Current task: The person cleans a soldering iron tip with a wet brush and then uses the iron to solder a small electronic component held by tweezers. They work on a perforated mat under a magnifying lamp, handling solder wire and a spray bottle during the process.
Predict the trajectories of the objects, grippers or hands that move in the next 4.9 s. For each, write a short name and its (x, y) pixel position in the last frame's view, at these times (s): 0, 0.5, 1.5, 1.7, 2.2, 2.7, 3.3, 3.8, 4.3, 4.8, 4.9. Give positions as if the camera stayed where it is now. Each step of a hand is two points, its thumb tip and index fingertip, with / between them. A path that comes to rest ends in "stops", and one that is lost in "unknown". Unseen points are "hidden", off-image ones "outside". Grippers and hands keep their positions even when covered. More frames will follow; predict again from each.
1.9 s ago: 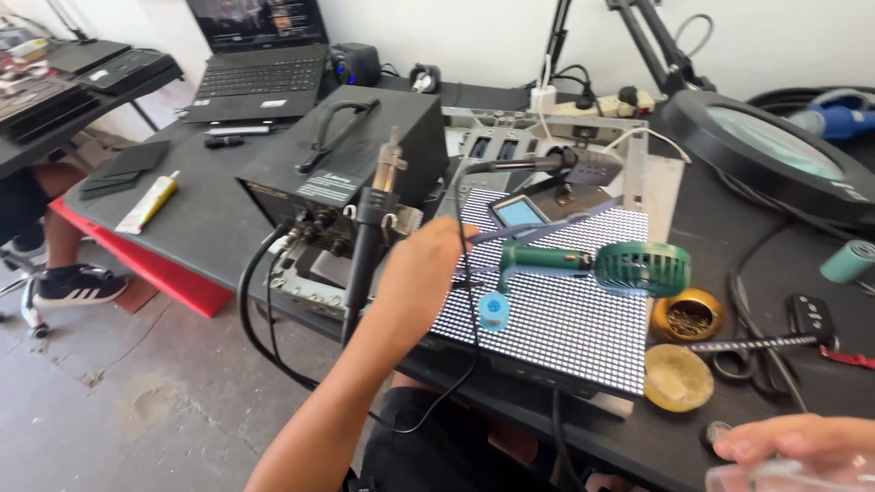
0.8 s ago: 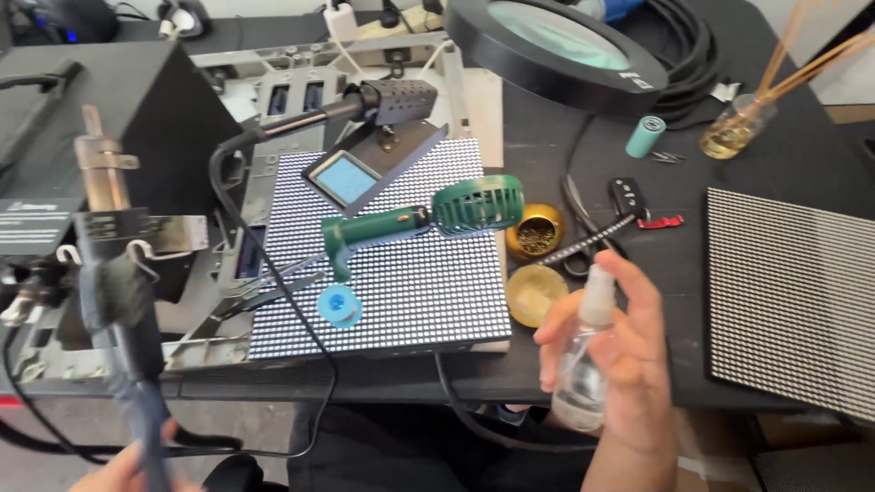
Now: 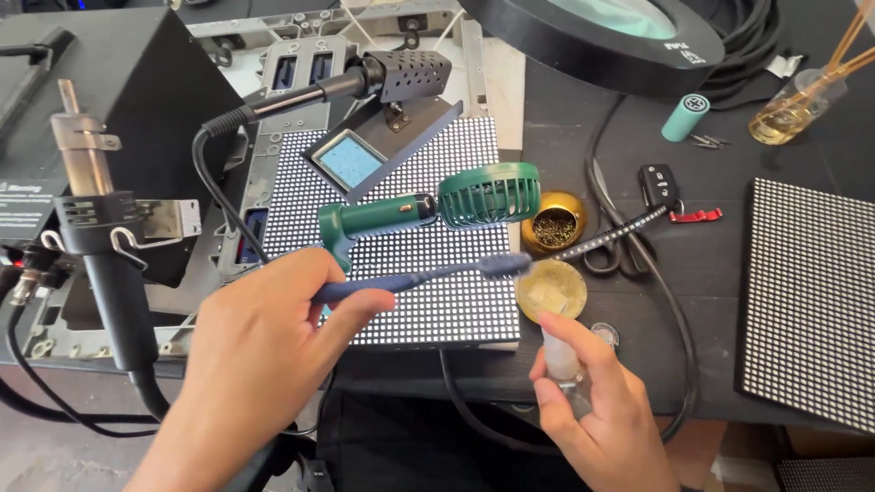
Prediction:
blue toothbrush: (403, 282) (434, 221) (429, 257) (435, 249) (441, 238) (436, 273) (446, 289) (448, 290) (445, 269) (459, 264) (473, 281)
clear spray bottle: (565, 372) (583, 373) (569, 380) (565, 382) (570, 387) (590, 401) (606, 379) (595, 372) stops
green handheld fan: (429, 206) (432, 204) (416, 183) stops
left hand: (383, 298)/(323, 316) (428, 244)/(398, 174) (441, 295)/(357, 252) (435, 258)/(330, 274) (406, 232)/(402, 251) (418, 233)/(380, 269) (453, 254)/(415, 281) (442, 250)/(413, 280) (443, 240)/(415, 271) (452, 225)/(421, 256) (461, 230)/(427, 260)
right hand: (545, 388)/(543, 322) (564, 387)/(556, 318) (546, 394)/(544, 325) (544, 392)/(535, 328) (551, 401)/(544, 335) (566, 413)/(561, 345) (582, 386)/(580, 315) (576, 380)/(569, 311) stops

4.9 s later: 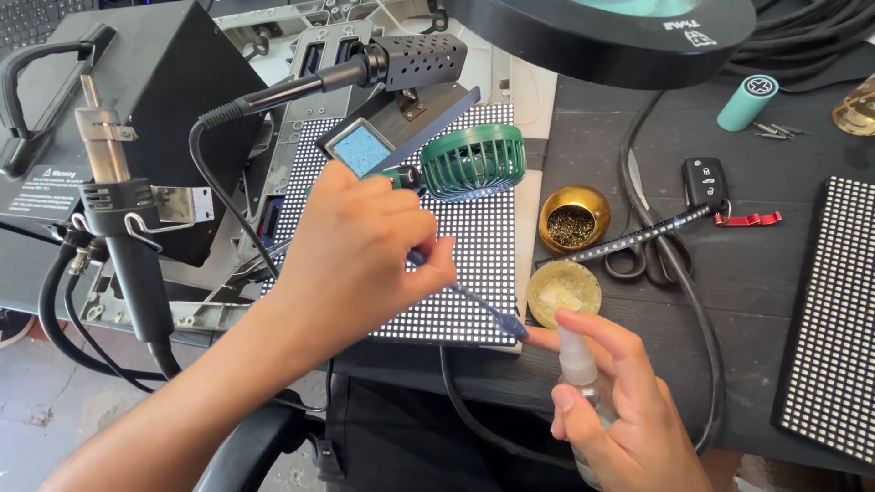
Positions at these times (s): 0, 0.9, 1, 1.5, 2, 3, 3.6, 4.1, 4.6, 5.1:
blue toothbrush: (448, 283) (440, 250) (423, 246) (408, 262) (417, 268) (418, 270) (432, 272) (437, 276) (451, 289) (458, 274)
clear spray bottle: (584, 391) (593, 390) (599, 395) (559, 384) (565, 401) (576, 401) (580, 398) (580, 400) (584, 398) (589, 394)
left hand: (440, 228)/(401, 258) (426, 197)/(381, 240) (409, 192)/(367, 237) (404, 221)/(364, 259) (418, 232)/(379, 266) (421, 239)/(389, 266) (431, 239)/(401, 267) (433, 232)/(396, 260) (437, 230)/(404, 255) (452, 220)/(408, 247)
right hand: (562, 395)/(560, 320) (570, 396)/(571, 316) (571, 396)/(580, 317) (540, 393)/(536, 328) (542, 408)/(536, 342) (554, 406)/(556, 329) (562, 403)/(556, 326) (565, 403)/(557, 327) (567, 402)/(560, 326) (570, 397)/(566, 326)

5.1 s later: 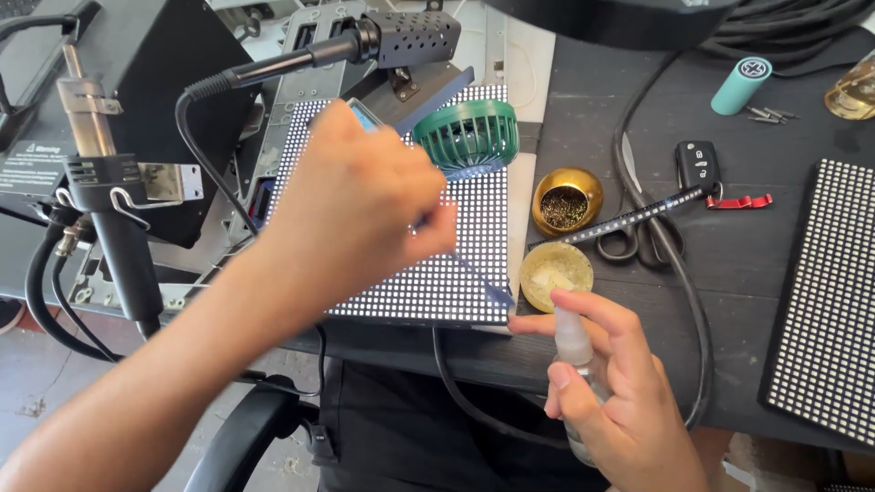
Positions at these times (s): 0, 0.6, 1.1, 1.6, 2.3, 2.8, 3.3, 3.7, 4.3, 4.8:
blue toothbrush: (448, 250) (419, 238) (415, 310) (413, 323) (394, 245) (478, 280) (524, 270) (525, 237) (513, 199) (514, 196)
clear spray bottle: (578, 369) (576, 369) (566, 378) (562, 382) (581, 388) (630, 414) (621, 455) (546, 413) (524, 381) (530, 372)
left hand: (442, 196)/(398, 223) (413, 189)/(367, 221) (371, 354)/(426, 294) (397, 359)/(422, 315) (342, 241)/(380, 232) (491, 215)/(452, 218) (560, 229)/(540, 218) (564, 221)/(545, 201) (530, 190)/(522, 170) (534, 191)/(521, 171)
right hand: (560, 372)/(556, 303) (559, 372)/(553, 301) (543, 379)/(542, 305) (542, 385)/(539, 307) (559, 395)/(559, 316) (605, 410)/(610, 327) (593, 451)/(602, 367) (525, 411)/(529, 338) (506, 375)/(511, 316) (511, 366)/(524, 309)

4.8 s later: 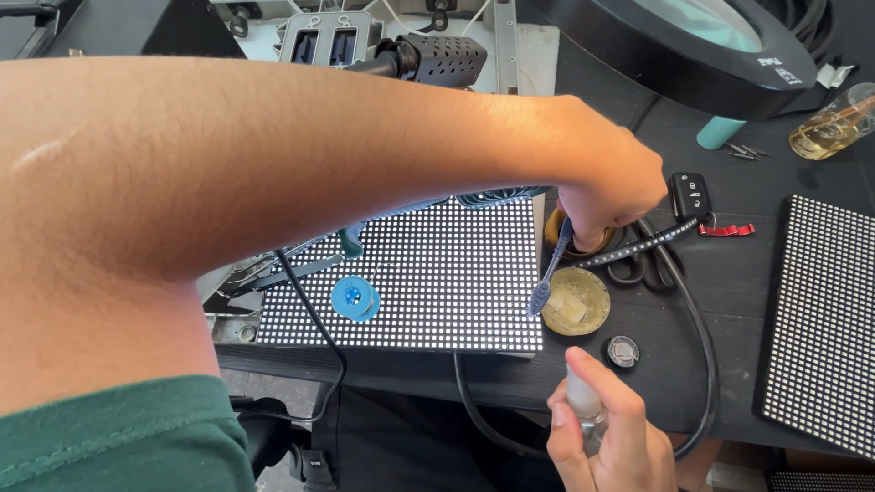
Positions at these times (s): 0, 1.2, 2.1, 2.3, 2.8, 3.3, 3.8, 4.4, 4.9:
blue toothbrush: (562, 241) (556, 264) (560, 266) (563, 258) (574, 277) (512, 415) (563, 375) stops
clear spray bottle: (588, 418) (601, 432) (620, 435) (623, 434) (712, 447) (856, 371) (782, 301) (771, 278) (766, 279)
left hand: (583, 236)/(570, 217) (599, 244)/(594, 224) (603, 234)/(592, 226) (612, 233)/(593, 224) (620, 225)/(591, 235) (507, 457)/(495, 431) (559, 417)/(573, 397) (544, 358)/(521, 329) (506, 405)/(480, 413)
right hand: (565, 410)/(577, 354) (580, 428)/(593, 361) (597, 430)/(611, 365) (601, 429)/(617, 362) (713, 429)/(753, 362) outside (784, 302)/(863, 284) (746, 288)/(824, 261) (750, 290)/(822, 257)

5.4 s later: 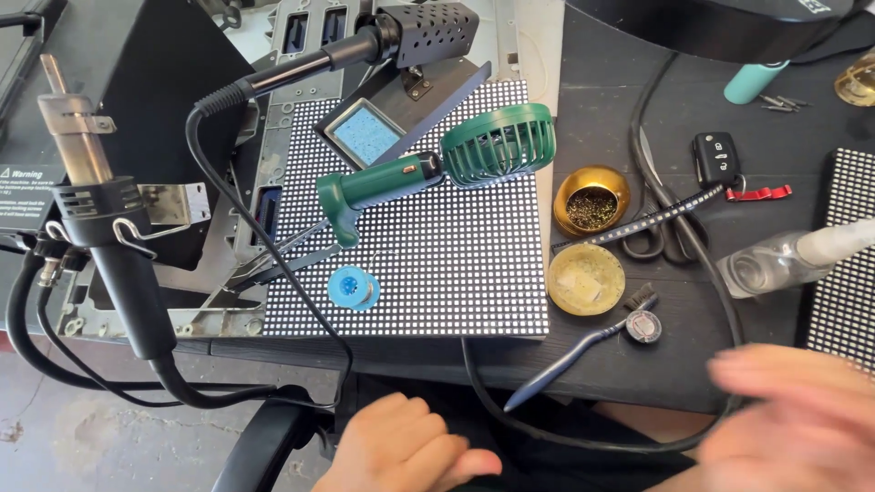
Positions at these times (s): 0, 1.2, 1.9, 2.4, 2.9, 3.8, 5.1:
left hand: (501, 462)/(449, 452) (518, 312)/(506, 299) (515, 317)/(510, 299) (432, 383)/(465, 393) (406, 441)/(404, 462) (258, 195)/(182, 129) outside
right hand: (806, 405)/(743, 375) (581, 305)/(582, 278) (584, 305)/(583, 282) unknown

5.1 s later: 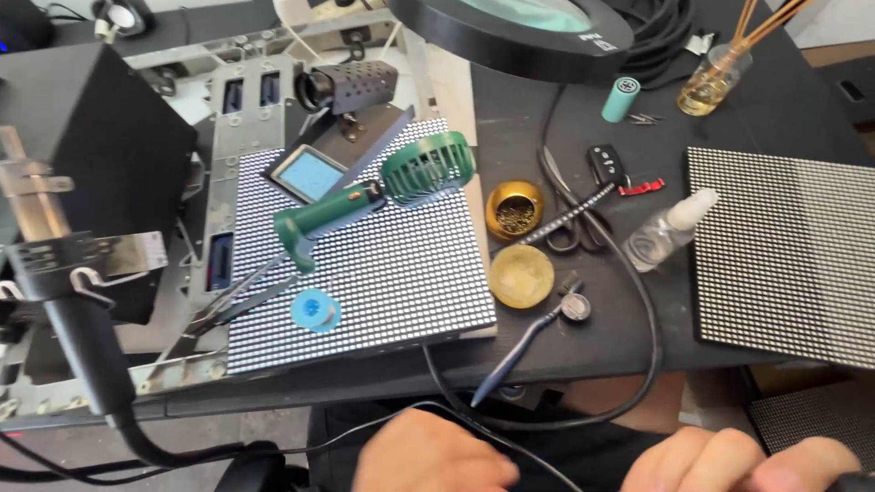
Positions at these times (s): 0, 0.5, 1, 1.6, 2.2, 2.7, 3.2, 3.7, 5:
black soldering iron: hidden hidden (691, 362) (596, 346) (545, 338) (527, 361) (522, 364) (515, 368) (514, 373)
silver metal tweezers: hidden hidden (246, 275) (205, 228) (418, 312) (432, 295) stops
left hand: (509, 485)/(511, 473) outside (207, 337)/(234, 310) (201, 276)/(196, 225) (416, 309)/(413, 264) (428, 254)/(441, 253) (445, 270)/(462, 257) (446, 256)/(471, 257) (461, 261)/(472, 258)

